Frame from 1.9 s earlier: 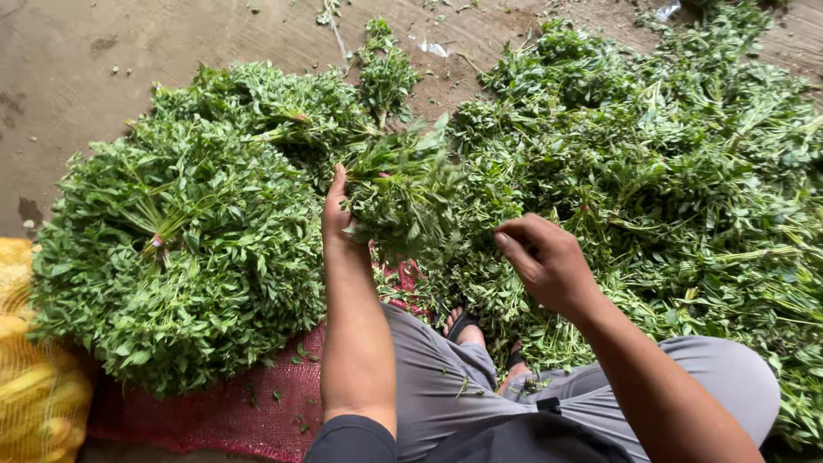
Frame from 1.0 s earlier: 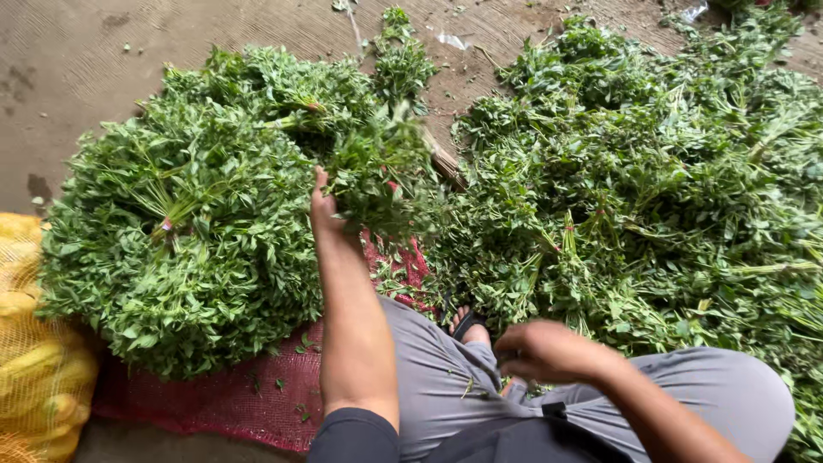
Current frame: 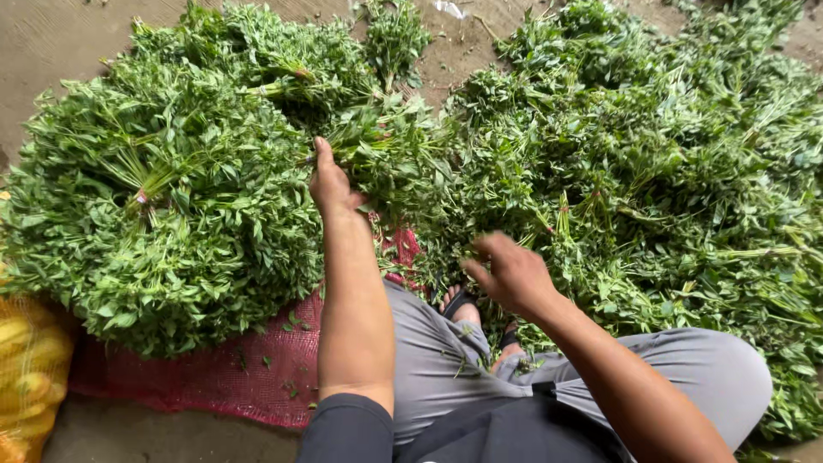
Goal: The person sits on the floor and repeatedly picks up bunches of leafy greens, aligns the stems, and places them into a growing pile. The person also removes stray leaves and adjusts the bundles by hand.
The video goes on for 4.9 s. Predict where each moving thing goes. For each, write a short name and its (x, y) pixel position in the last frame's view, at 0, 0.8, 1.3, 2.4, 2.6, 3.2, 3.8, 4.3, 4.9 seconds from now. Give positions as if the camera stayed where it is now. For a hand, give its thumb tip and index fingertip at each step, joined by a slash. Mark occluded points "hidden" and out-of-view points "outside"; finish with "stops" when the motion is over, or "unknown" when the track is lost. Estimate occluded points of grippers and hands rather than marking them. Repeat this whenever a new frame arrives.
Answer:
bunch of leafy greens: (390, 157) (377, 149) (395, 160) (405, 163) (413, 170) (432, 176) (407, 190) (368, 173) (405, 180)
left hand: (316, 135)/(340, 156) (309, 135)/(324, 148) (327, 140)/(346, 156) (339, 130)/(353, 136) (338, 128)/(355, 135) (356, 132)/(368, 125) (329, 130)/(356, 123) (328, 127)/(359, 125) (336, 123)/(374, 121)
right hand: (463, 270)/(474, 254) (467, 306)/(464, 294) (432, 237)/(442, 237) (501, 199)/(504, 184) (499, 242)/(502, 236) (470, 232)/(475, 210) (523, 252)/(525, 258) (498, 239)/(496, 228) (438, 236)/(445, 226)

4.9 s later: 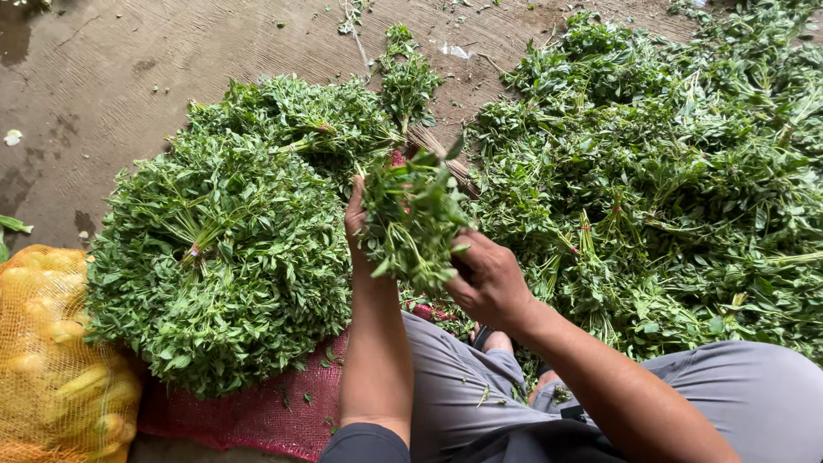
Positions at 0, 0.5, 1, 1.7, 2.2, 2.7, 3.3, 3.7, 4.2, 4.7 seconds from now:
bunch of leafy greens: (414, 219) (391, 225) (438, 224) (491, 271) (482, 285) (497, 293) (511, 290) (512, 287) stops
left hand: (351, 174)/(385, 168) (335, 180)/(356, 172) (366, 175)/(383, 175) (511, 247)/(503, 222) (527, 263)/(503, 237) (538, 270)/(528, 260) (531, 248)/(534, 239) (533, 251)/(534, 243) (534, 257)/(540, 232) (537, 259)/(535, 231)
right hand: (446, 268)/(452, 259) (478, 289)/(479, 282) (497, 303)/(514, 314) (515, 238)/(518, 229) (554, 242)/(558, 242) (593, 232)/(593, 230) (617, 232)/(613, 237) (643, 190)/(635, 184) (530, 243)/(524, 230) (530, 245)/(530, 235)

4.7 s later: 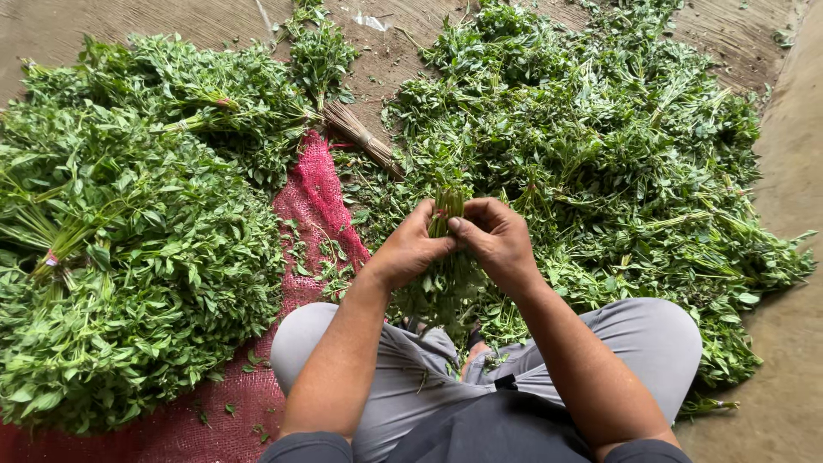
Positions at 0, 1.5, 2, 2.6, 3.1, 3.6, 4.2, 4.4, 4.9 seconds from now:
bunch of leafy greens: (444, 264) (456, 254) (452, 264) (446, 275) (431, 253) (456, 263) (448, 263) (455, 251) (441, 245)
left hand: (462, 236)/(459, 209) (452, 214)/(463, 193) (455, 235)/(456, 202) (465, 233)/(464, 215) (466, 252)/(472, 235) (467, 228)/(468, 220) (461, 224)/(462, 212) (477, 251)/(483, 235) (488, 250)/(495, 234)
right hand: (455, 223)/(455, 213) (479, 206)/(488, 204) (463, 214)/(467, 214) (468, 223)/(460, 214) (477, 254)/(468, 217) (554, 266)/(543, 279) (485, 278)/(491, 285) (539, 236)/(527, 224) (526, 235)/(507, 231)

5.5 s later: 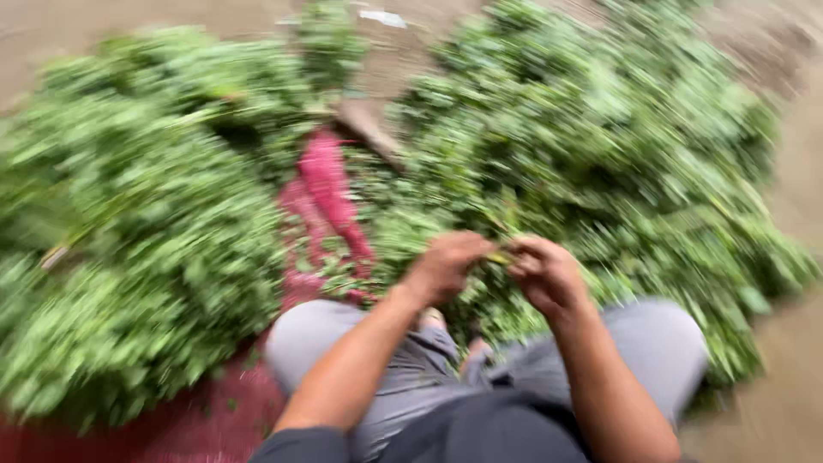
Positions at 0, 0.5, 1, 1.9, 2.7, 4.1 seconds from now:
bunch of leafy greens: (463, 264) (376, 212) (408, 129) (408, 129) (408, 129) hidden
bunch of leafy greens: hidden (820, 269) (776, 271) (794, 276) (737, 232) (511, 237)
left hand: (473, 264)/(490, 249) (394, 196)/(394, 181) (347, 221)/(339, 193) (415, 254)/(415, 231) (668, 248)/(681, 225) (437, 207)/(437, 196)
right hand: (521, 241)/(513, 242) (541, 282)/(539, 266) (760, 308)/(753, 286) (781, 329)/(774, 333) (764, 256)/(758, 228) (649, 278)/(639, 279)

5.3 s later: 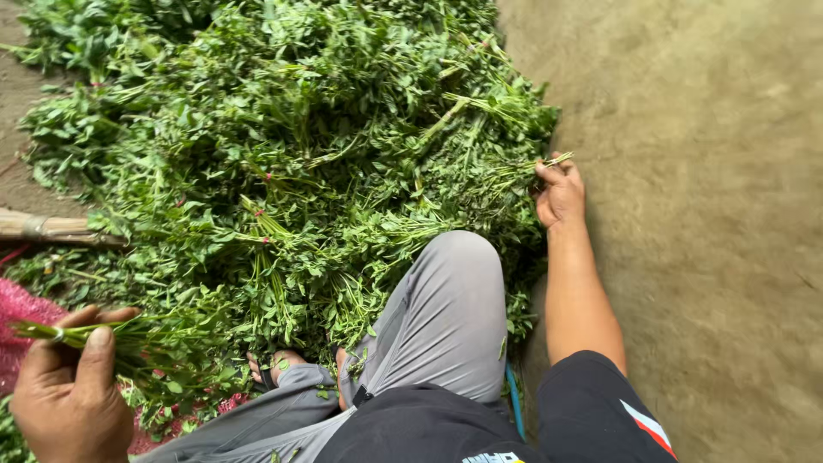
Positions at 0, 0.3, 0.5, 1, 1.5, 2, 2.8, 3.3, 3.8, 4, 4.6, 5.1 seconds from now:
bunch of leafy greens: (154, 350) (152, 367) (135, 386) (122, 394) (123, 384) (104, 402) (65, 438) (85, 451) (81, 448) (82, 428) (109, 402) (67, 378)
bunch of leafy greens: (495, 186) (537, 202) (564, 282) hidden hidden hidden hidden hidden hidden hidden hidden hidden
bunch of leafy greens: (504, 112) (504, 112) (504, 112) (510, 106) (527, 101) (572, 254) (460, 184) (461, 203) (503, 282) (505, 309) stops
bunch of leafy greens: (433, 132) (433, 132) (433, 132) (433, 132) (433, 132) (433, 132) (433, 132) (433, 132) (433, 132) (433, 132) (468, 135) (401, 168)
left hand: (99, 335)/(91, 316) (75, 352)/(72, 344) (61, 371)/(56, 368) (41, 387)/(54, 383) (45, 379)/(54, 372) unknown
right hand: (539, 164)/(552, 149) (587, 164)/(590, 155) (565, 232)/(558, 224) (481, 119)/(483, 89) (557, 81)/(561, 77) (559, 217)/(572, 199) (517, 215)/(517, 227) (517, 186)/(517, 191) (546, 214)/(553, 203) (452, 140)/(454, 130) (502, 107)/(503, 103) (406, 148)/(402, 123)

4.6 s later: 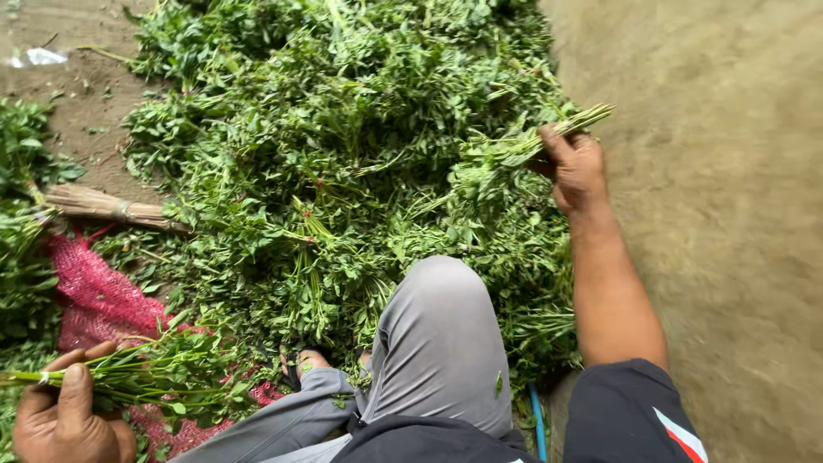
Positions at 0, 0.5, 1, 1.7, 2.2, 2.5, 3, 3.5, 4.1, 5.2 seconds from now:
bunch of leafy greens: (161, 373) (131, 344) (134, 374) (112, 391) (108, 441) (220, 418) (256, 420) (252, 428) (250, 435) outside
bunch of leafy greens: (514, 157) (442, 189) (281, 326) (217, 387) (294, 309) (265, 390) (284, 399) (275, 414) (271, 426) (249, 447)
left hand: (78, 374)/(82, 369) (50, 306)/(46, 294) (14, 369)/(43, 336) outside/(12, 377) (49, 403)/(58, 385) (194, 373)/(174, 338) (249, 371)/(234, 334) (249, 372)/(234, 346) (250, 381)/(239, 348) (253, 391)/(246, 377)
right hand: (552, 131)/(553, 127) (452, 164)/(450, 140) (247, 312)/(256, 292) (168, 381)/(172, 357) (263, 303)/(263, 273) (231, 347)/(229, 345) (244, 348)/(244, 343) (251, 358)/(246, 345) (244, 377)/(243, 363) (248, 373)/(226, 352)

